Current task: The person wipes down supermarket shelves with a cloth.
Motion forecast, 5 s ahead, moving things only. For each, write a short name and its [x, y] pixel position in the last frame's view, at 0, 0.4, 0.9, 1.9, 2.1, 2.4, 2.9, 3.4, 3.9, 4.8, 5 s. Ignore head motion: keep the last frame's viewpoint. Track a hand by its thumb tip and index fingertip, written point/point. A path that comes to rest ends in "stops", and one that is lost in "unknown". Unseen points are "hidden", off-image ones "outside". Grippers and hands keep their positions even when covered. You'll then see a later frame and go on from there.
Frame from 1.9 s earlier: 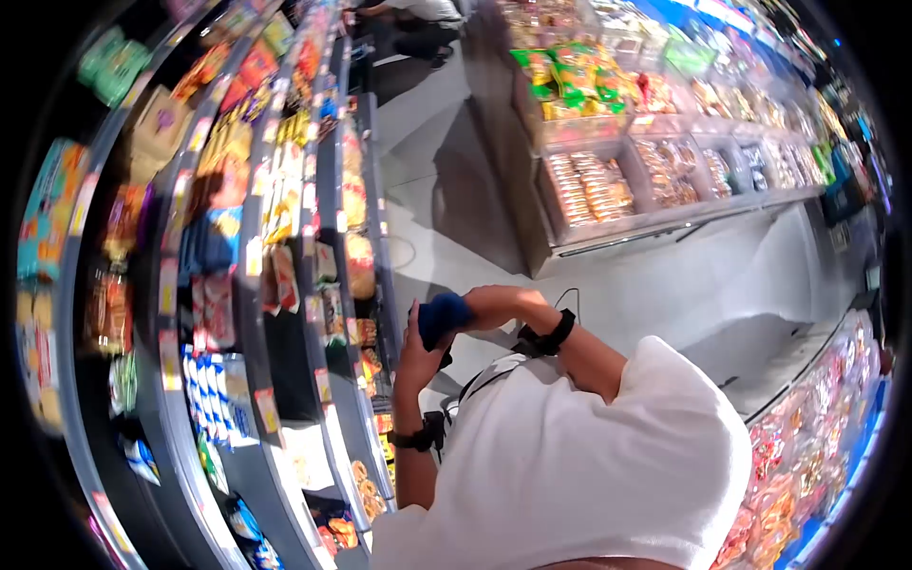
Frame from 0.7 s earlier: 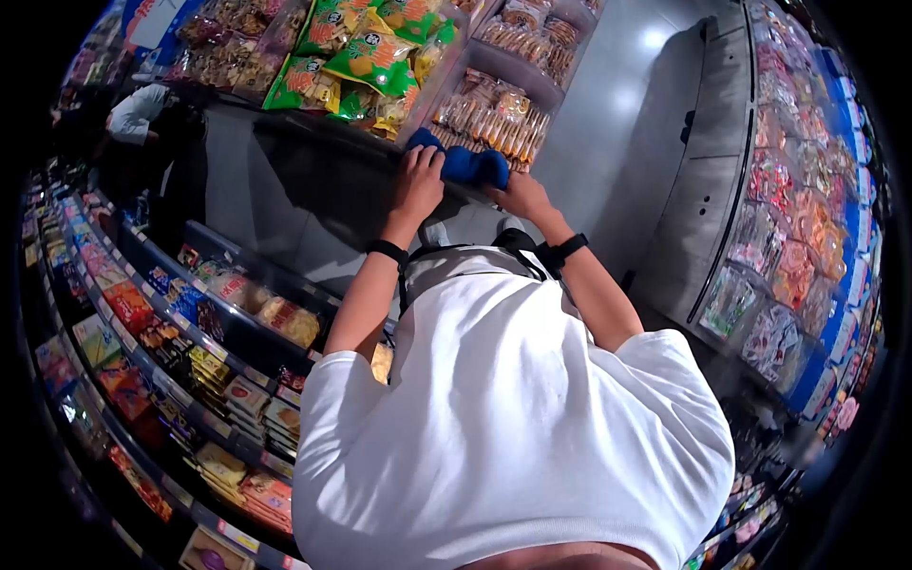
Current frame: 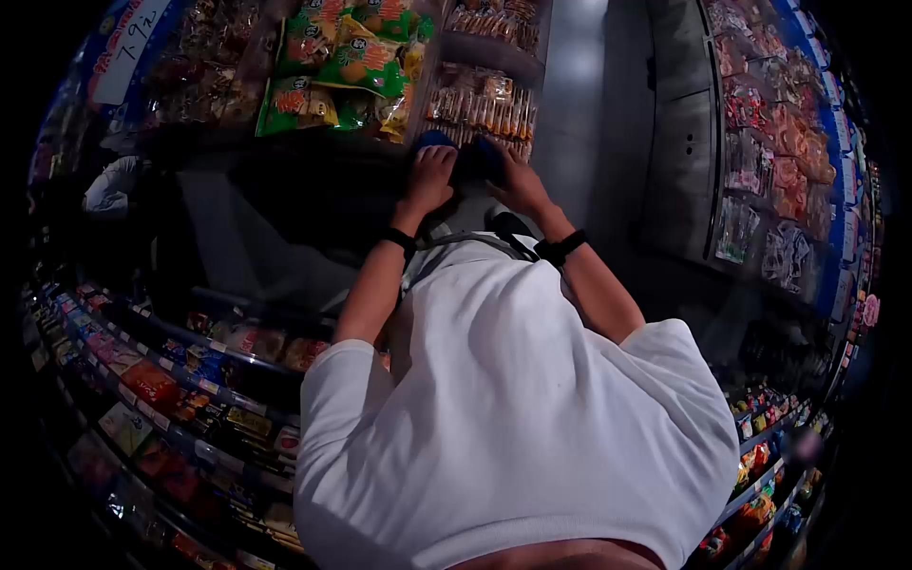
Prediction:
blue cleaning cloth: [462, 152] [450, 151] [487, 159] [541, 108] [546, 105] [547, 94] [550, 90] [544, 101] [542, 114] [493, 173] [482, 180]
left hand: [448, 180]/[456, 151] [457, 187]/[455, 155] [471, 184]/[494, 167] [539, 146]/[527, 116] [547, 135]/[538, 106] [552, 127]/[543, 105] [547, 121]/[552, 103] [541, 128]/[543, 108] [533, 139]/[531, 120] [481, 200]/[489, 175] [467, 215]/[469, 188]
right hand: [486, 183]/[490, 137] [470, 176]/[473, 143] [518, 185]/[515, 158] [554, 102]/[546, 76] [548, 93]/[541, 71] [554, 92]/[546, 69] [558, 84]/[547, 65] [556, 96]/[543, 79] [562, 110]/[544, 91] [508, 183]/[496, 160] [499, 186]/[488, 161]

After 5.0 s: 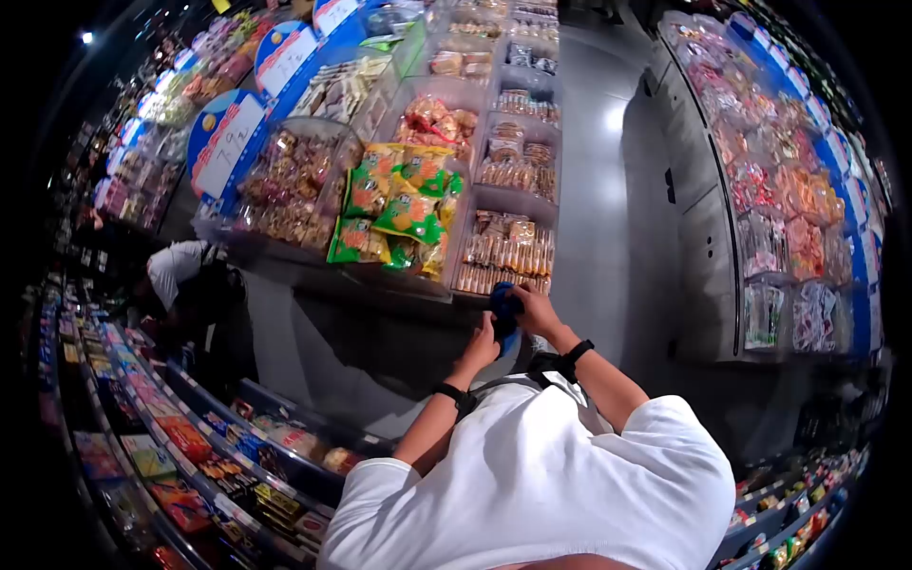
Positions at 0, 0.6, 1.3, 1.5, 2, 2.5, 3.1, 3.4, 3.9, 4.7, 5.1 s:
blue cleaning cloth: [504, 311] [465, 321] [375, 291] [350, 288] [276, 275] [281, 271] [218, 241] [214, 238] [217, 247] [222, 224] [215, 227]
left hand: [494, 341]/[494, 318] [456, 357]/[457, 362] [354, 282]/[373, 277] [330, 281]/[341, 276] [258, 261]/[259, 257] [260, 258]/[265, 258] [215, 232]/[209, 230] [220, 238]/[212, 228] [225, 246]/[213, 228] [237, 240]/[235, 222] [227, 234]/[224, 224]
right hand: [518, 315]/[508, 295] [485, 315]/[469, 301] [407, 320]/[385, 307] [448, 232]/[447, 242] [385, 206]/[388, 215] [274, 281]/[264, 266] [252, 255]/[246, 242] [252, 253]/[249, 245] [257, 252]/[256, 246] [303, 278]/[304, 259] [297, 270]/[301, 264]

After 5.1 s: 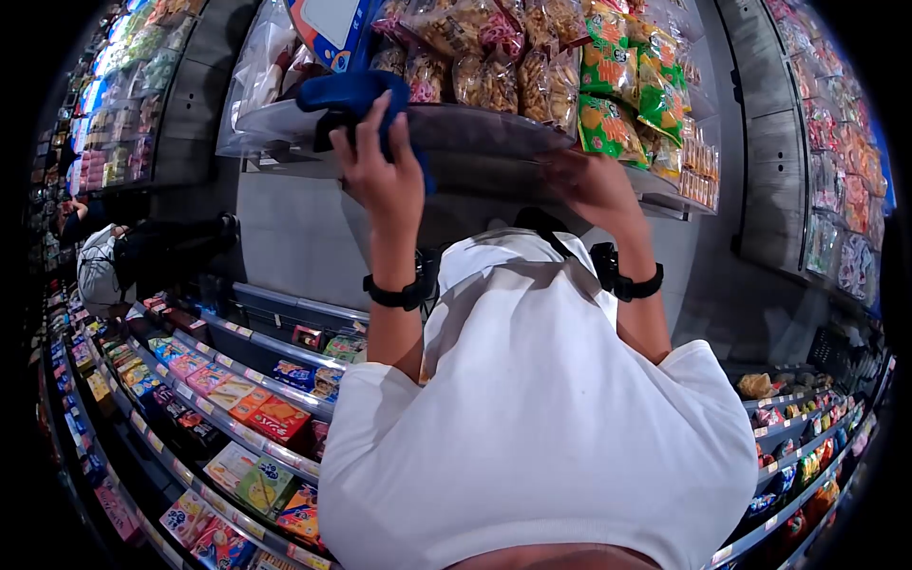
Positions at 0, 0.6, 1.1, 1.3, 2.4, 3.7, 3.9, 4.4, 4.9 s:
blue cleaning cloth: [359, 105] [392, 109] [374, 109] [402, 111] [458, 142] [490, 151] [502, 162] [452, 165] [515, 175]
left hand: [397, 116]/[387, 96] [442, 124]/[438, 102] [422, 122]/[416, 103] [455, 130]/[457, 106] [470, 140]/[447, 118] [431, 172]/[433, 158] [440, 169]/[444, 162] [437, 202]/[432, 177] [495, 206]/[501, 179]
right hand: [547, 174]/[544, 162] [549, 169]/[552, 169] [545, 180]/[535, 152] [547, 181]/[537, 156] [470, 207]/[456, 176] [550, 179]/[530, 162] [539, 176]/[538, 181] [486, 191]/[485, 172] [532, 207]/[535, 194]

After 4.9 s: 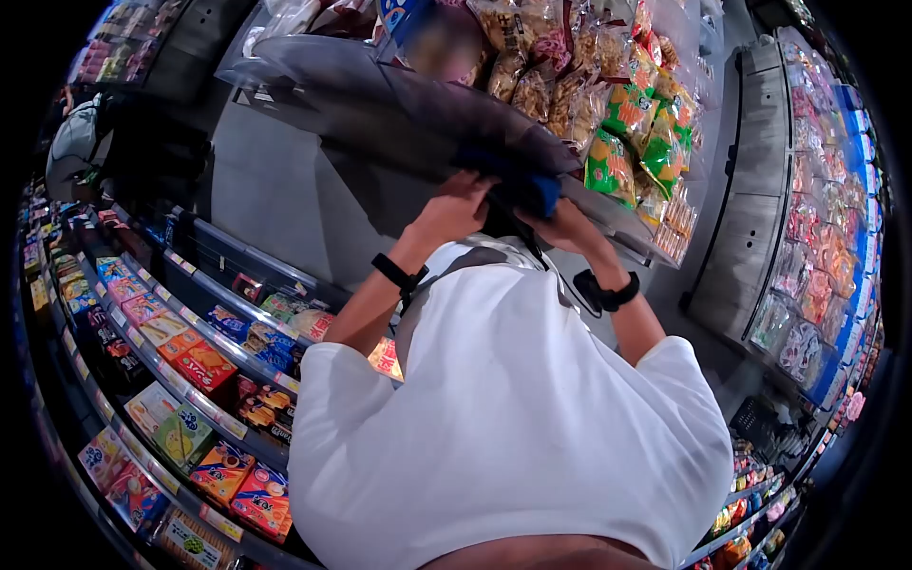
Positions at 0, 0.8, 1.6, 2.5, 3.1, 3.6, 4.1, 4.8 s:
blue cleaning cloth: [510, 180] [429, 146] [362, 113] [336, 113] [397, 129] [372, 58] [326, 63] [313, 61]
left hand: [482, 203]/[496, 180] [409, 163]/[415, 137] [356, 134]/[346, 105] [337, 139]/[326, 111] [358, 158]/[376, 136] [339, 80]/[339, 35] [302, 69]/[279, 40] [322, 81]/[280, 52]
right hand: [518, 215]/[522, 203] [443, 184]/[451, 164] [368, 156]/[379, 142] [352, 161]/[360, 149] [401, 168]/[420, 156] [392, 115]/[385, 96] [364, 153]/[369, 125] [339, 126]/[314, 102]

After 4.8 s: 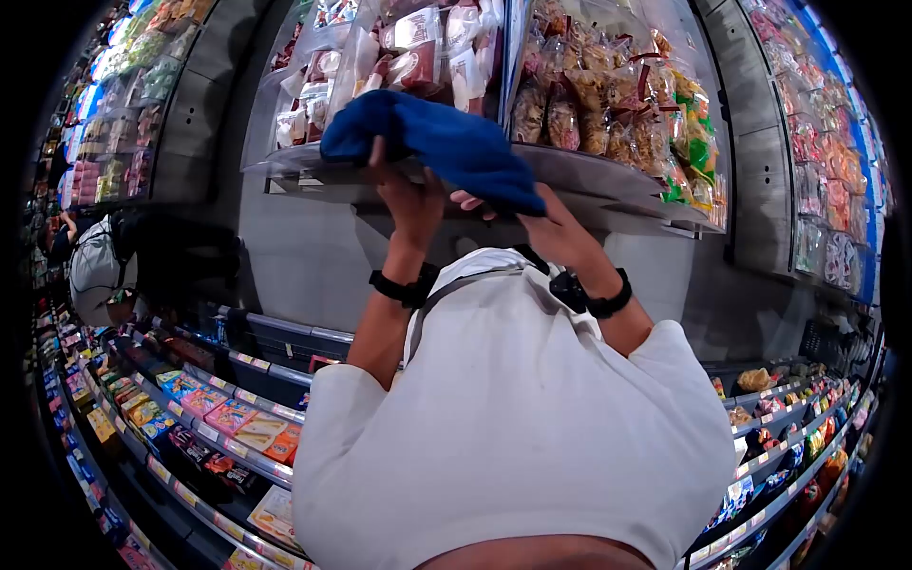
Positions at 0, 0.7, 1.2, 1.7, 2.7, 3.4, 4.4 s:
blue cleaning cloth: [432, 145] [550, 182] [515, 164] [612, 190] [621, 183] [640, 206] [510, 198]
left hand: [428, 162]/[375, 137] [507, 234]/[520, 219] [477, 204]/[502, 179] [578, 217]/[606, 201] [597, 215]/[616, 195] [579, 239]/[608, 215] [482, 202]/[508, 190]
right hand: [501, 211]/[469, 191] [552, 212]/[572, 185] [533, 195]/[540, 177] [600, 217]/[621, 206] [605, 222]/[631, 199] [655, 222]/[671, 203] [543, 242]/[519, 203]

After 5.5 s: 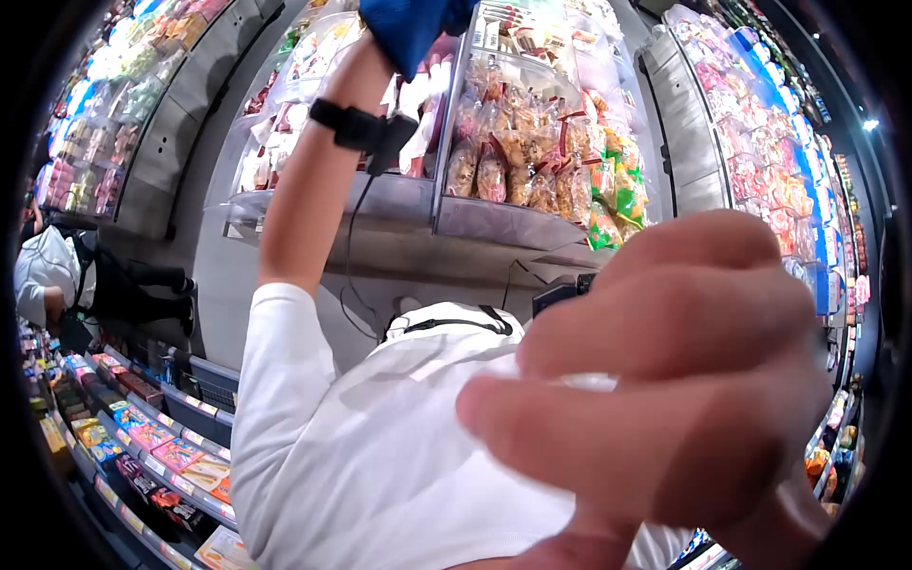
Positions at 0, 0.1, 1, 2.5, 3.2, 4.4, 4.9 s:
blue cleaning cloth: [413, 24] [422, 25] [458, 34] [445, 120] [431, 116] [435, 156] [444, 111]
left hand: [488, 0]/outside [497, 0]/outside [488, 37]/[497, 6] [444, 113]/[436, 66] [425, 110]/[439, 34] [429, 181]/[406, 133] [461, 31]/outside
right hand: [477, 527]/[536, 417] [510, 524]/[508, 425] [455, 107]/[463, 48] [438, 178]/[498, 55] [426, 145]/[487, 54] [431, 197]/[459, 95] [444, 150]/[447, 107]

